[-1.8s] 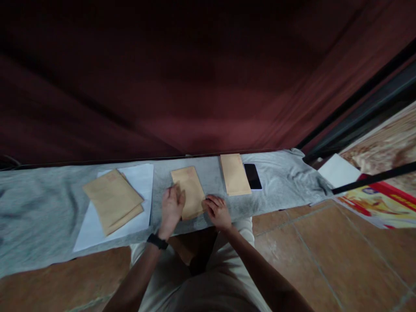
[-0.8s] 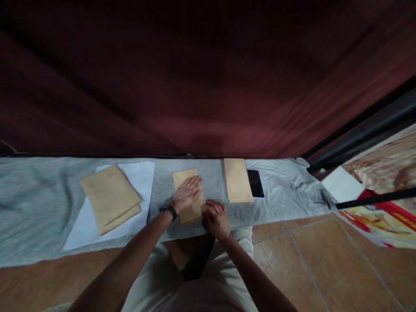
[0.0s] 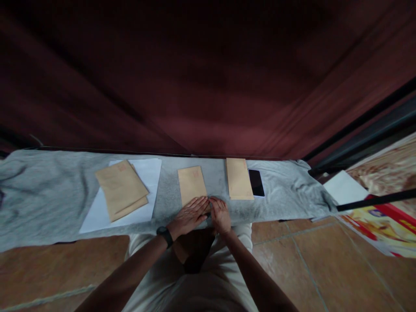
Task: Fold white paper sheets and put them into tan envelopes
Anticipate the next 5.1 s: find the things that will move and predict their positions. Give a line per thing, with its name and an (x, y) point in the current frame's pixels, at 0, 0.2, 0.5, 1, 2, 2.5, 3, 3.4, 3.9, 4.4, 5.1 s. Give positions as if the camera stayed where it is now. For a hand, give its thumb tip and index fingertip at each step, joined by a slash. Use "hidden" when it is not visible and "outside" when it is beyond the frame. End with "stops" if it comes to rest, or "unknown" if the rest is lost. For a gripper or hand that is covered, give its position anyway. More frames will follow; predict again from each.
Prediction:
tan envelope: (193, 191) (193, 191) (193, 191) (191, 192) (192, 191) (193, 191) (191, 189) (184, 178) (195, 199) stops
left hand: (206, 218)/(210, 203) (205, 224)/(210, 208) (205, 228)/(209, 211) (203, 229)/(209, 212) (201, 229)/(207, 216) (199, 222)/(203, 212) (196, 216)/(200, 205) (190, 195)/(192, 191) (192, 208)/(193, 206) (191, 209)/(192, 207) (190, 206)/(191, 207)
right hand: (213, 208)/(207, 200) (213, 209)/(207, 201) (208, 206)/(202, 199) (191, 192)/(185, 184) (188, 207)/(180, 202) (207, 203)/(206, 194) (204, 197)/(204, 202) (191, 202)/(188, 197) (197, 198)/(193, 188) (192, 186)/(190, 178) (191, 223)/(186, 208)

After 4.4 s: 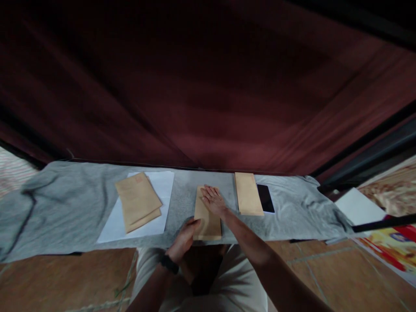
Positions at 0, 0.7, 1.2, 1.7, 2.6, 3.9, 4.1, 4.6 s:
tan envelope: (208, 212) (208, 212) (201, 189) (208, 207) (210, 208) stops
left hand: (204, 222)/(204, 220) (203, 219)/(203, 220) (201, 207)/(205, 197) (212, 216)/(210, 209) (202, 220)/(199, 210) (206, 234)/(210, 229) (207, 241)/(210, 230) (215, 248)/(216, 230)
right hand: (204, 199)/(201, 191) (203, 238)/(199, 222) (225, 219)/(222, 212) (232, 220)/(229, 214) (219, 233)/(215, 223) (212, 245)/(209, 231) (217, 243)/(213, 230) (220, 243)/(216, 229)

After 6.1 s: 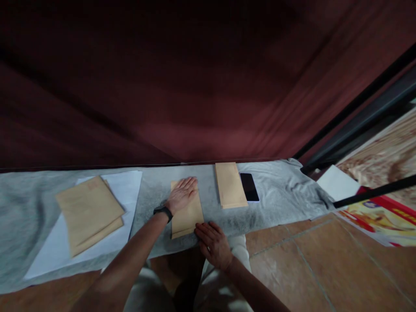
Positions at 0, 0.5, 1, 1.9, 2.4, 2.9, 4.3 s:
left hand: (194, 192)/(198, 181) (196, 214)/(201, 201) (195, 245)/(200, 224) (181, 255)/(178, 233) (180, 230)/(170, 215) (197, 229)/(195, 212) (203, 238)/(203, 223)

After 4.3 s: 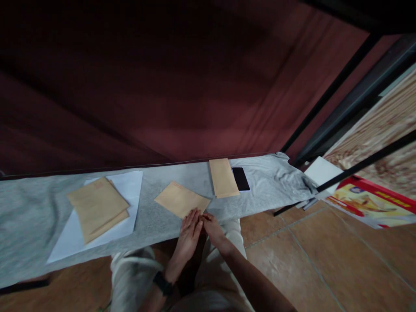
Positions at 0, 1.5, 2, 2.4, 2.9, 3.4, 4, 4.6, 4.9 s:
tan envelope: (183, 201) (224, 174) (224, 176) (223, 176) (222, 176) (223, 173) (193, 205) (189, 200) (193, 185)
left hand: (199, 222)/(199, 211) (197, 220)/(195, 219) (189, 228)/(189, 227) (176, 230)/(176, 227) (166, 231)/(167, 227) (176, 227)/(175, 226) (190, 224)/(189, 220) (187, 218)/(185, 219) (195, 209)/(193, 200)
right hand: (197, 214)/(197, 219) (234, 185)/(236, 188) (234, 189)/(237, 188) unknown

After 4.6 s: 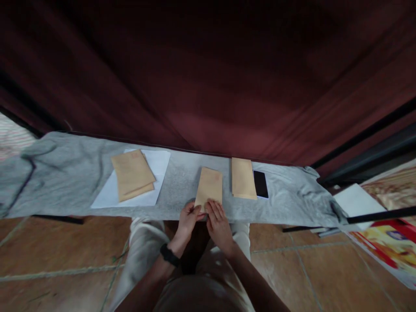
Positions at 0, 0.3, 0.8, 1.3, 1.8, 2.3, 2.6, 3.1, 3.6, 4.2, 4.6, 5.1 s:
tan envelope: (209, 190) (217, 177) (208, 187) (208, 186) (206, 187) stops
left hand: (205, 205)/(202, 206) (215, 200)/(214, 191) (209, 214)/(218, 202) (210, 216)/(218, 203) (201, 215)/(213, 206) (200, 214)/(211, 206) (213, 212)/(216, 199) (212, 199)/(218, 192) (213, 190)/(217, 181) (214, 187)/(216, 178) stops
right hand: (211, 218)/(205, 204) (226, 198)/(223, 191) (218, 205)/(219, 205) (220, 205)/(221, 208) (227, 208)/(230, 201) (211, 212)/(209, 200) (214, 213)/(211, 201) (211, 212)/(212, 200) stops

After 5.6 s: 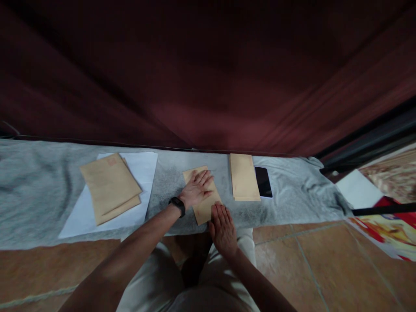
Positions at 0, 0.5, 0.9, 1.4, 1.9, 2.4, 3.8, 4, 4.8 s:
tan envelope: (202, 194) (204, 195) (203, 195) (203, 193) (203, 193) (205, 194) (248, 177) (248, 177) (245, 176)
left hand: (212, 193)/(213, 179) (208, 183)/(207, 170) (210, 193)/(213, 181) (215, 220)/(221, 205) (207, 240)/(211, 221) (202, 239)/(204, 220) (242, 197)/(236, 190) (240, 195)/(236, 188) (236, 197)/(239, 189)
right hand: (212, 223)/(213, 207) (214, 226)/(215, 210) (214, 226)/(215, 210) (219, 224)/(215, 210) (221, 225)/(217, 211) (224, 209)/(221, 207) (261, 194)/(260, 193) (261, 194)/(259, 192) (262, 193)/(260, 189)

